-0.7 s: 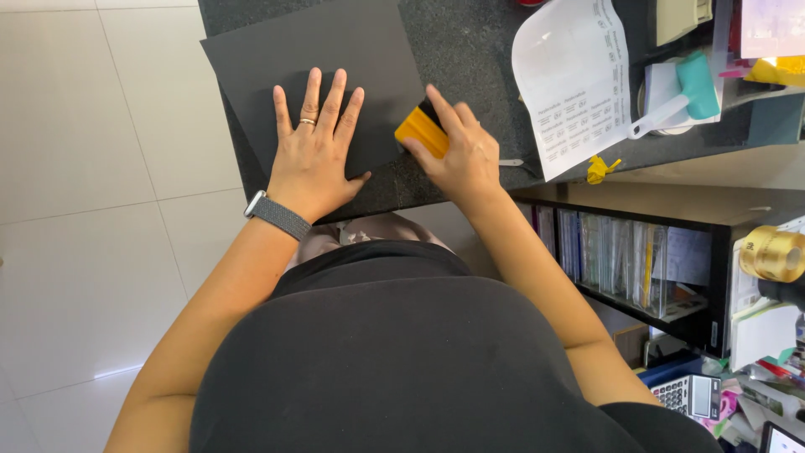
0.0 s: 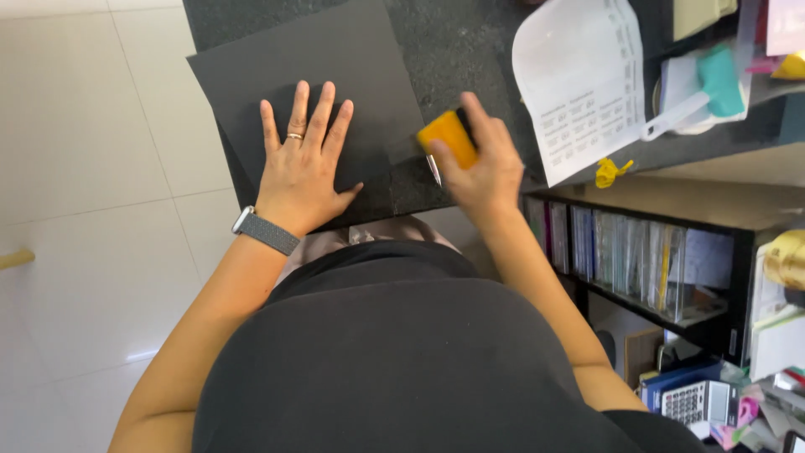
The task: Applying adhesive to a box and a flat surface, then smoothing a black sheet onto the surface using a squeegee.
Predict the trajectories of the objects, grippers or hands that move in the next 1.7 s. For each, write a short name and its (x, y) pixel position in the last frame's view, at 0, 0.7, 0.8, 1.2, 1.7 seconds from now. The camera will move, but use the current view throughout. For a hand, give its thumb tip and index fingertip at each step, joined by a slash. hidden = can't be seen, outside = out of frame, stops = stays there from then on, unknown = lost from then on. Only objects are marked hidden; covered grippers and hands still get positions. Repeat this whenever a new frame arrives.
yellow and black squeegee: (449, 137) (441, 130) (452, 119) (438, 119) (452, 149)
right hand: (436, 142)/(467, 96) (428, 138)/(456, 89) (439, 126)/(467, 77) (417, 137)/(424, 79) (440, 146)/(444, 111)

